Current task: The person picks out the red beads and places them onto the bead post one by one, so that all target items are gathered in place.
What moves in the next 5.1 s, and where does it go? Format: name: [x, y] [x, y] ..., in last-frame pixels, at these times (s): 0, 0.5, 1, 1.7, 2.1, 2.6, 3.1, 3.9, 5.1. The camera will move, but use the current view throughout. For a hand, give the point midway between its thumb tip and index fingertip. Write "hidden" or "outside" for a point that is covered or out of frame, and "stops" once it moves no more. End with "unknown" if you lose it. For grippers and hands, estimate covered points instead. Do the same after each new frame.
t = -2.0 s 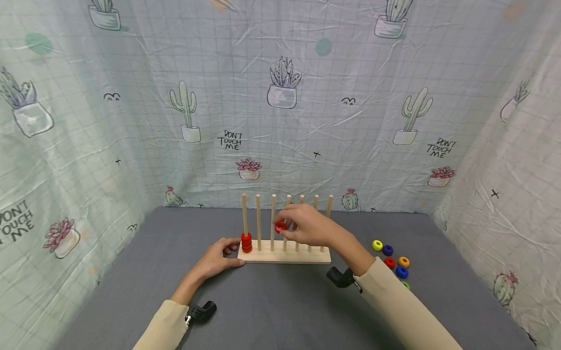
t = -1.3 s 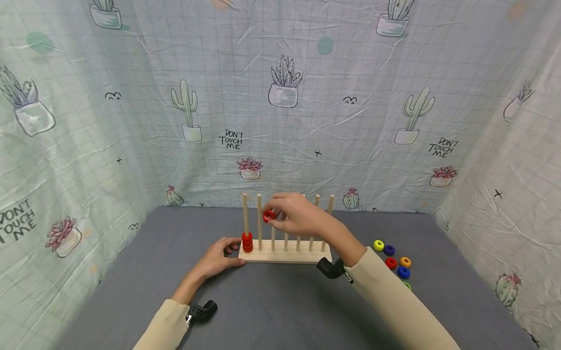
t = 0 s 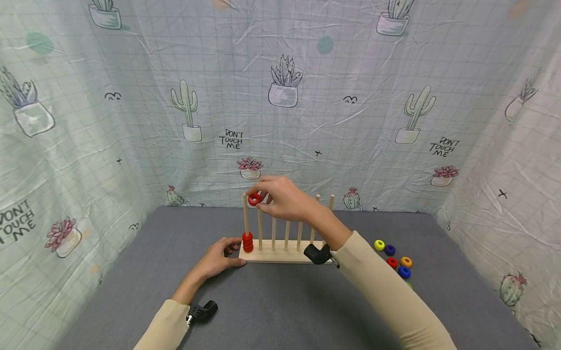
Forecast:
red wooden bead: [254, 199] [251, 193] [249, 190] [246, 189] [246, 190] [245, 191] [245, 192] [245, 194] [247, 230]
right hand: [251, 201] [247, 195] stops

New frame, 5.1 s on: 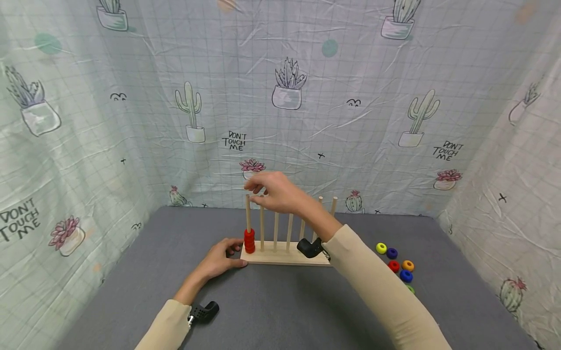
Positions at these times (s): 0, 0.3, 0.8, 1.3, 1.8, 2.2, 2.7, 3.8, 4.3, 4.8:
right hand: [246, 195] [251, 197] [268, 215] [289, 234] [309, 248] [325, 257] [345, 259] [390, 265] stops

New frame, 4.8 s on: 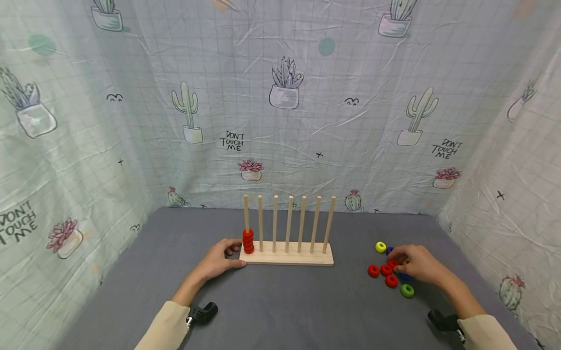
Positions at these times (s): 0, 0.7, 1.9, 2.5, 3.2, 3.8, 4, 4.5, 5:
red wooden bead: [393, 263] [393, 261] [375, 254] [359, 251] [345, 245] [331, 242] [328, 240] [317, 236] [307, 231]
right hand: [390, 267] [390, 265] [371, 256] [355, 254] [340, 249] [327, 244] [324, 243] [313, 238] [302, 234]

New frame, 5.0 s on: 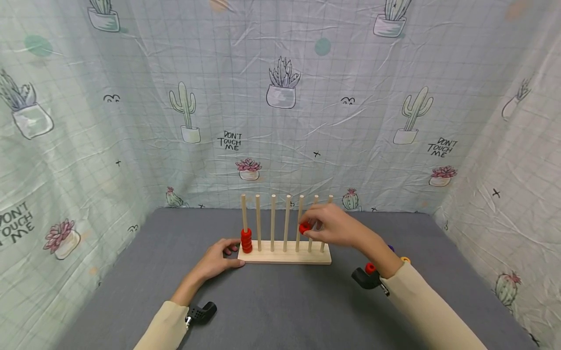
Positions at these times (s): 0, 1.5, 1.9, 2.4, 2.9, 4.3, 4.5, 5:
red wooden bead: [304, 228] [281, 213] [273, 208] [264, 202] [258, 197] [250, 194] [248, 193] [246, 191]
right hand: [300, 232] [276, 217] [267, 211] [259, 205] [252, 200] [244, 195] stops

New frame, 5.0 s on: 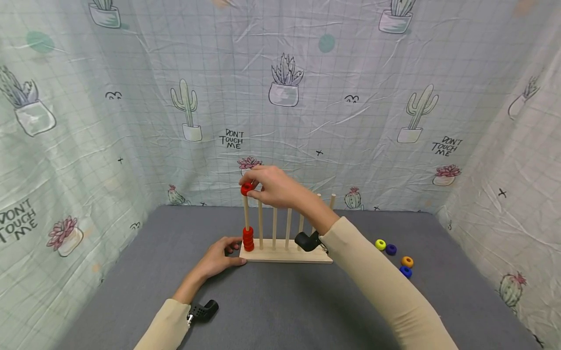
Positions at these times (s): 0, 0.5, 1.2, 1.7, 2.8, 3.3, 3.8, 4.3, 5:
red wooden bead: [247, 190] [246, 189] [245, 191] [246, 193] [246, 194] [247, 226] stops
right hand: [242, 191] [241, 191] [239, 194] [240, 196] [240, 196] [242, 193] [253, 199] [265, 211] [292, 233]

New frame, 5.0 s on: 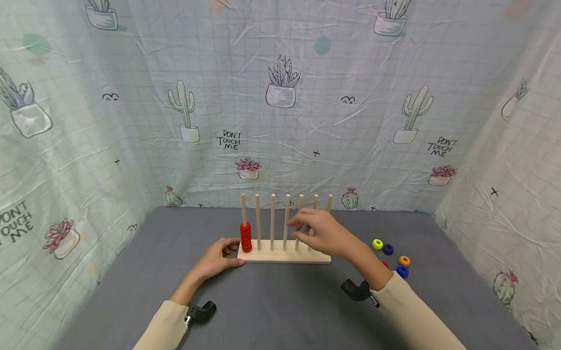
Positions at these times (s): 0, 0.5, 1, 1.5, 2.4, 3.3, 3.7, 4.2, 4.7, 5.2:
red wooden bead: [386, 264] [386, 264] [386, 264] [386, 264] [386, 264] [382, 266] [382, 265] [383, 263] [381, 257] [377, 254]
right hand: [289, 233] [308, 246] [337, 253] [361, 252] [379, 265] [378, 268] [377, 269] [378, 265] [377, 259] [373, 256]

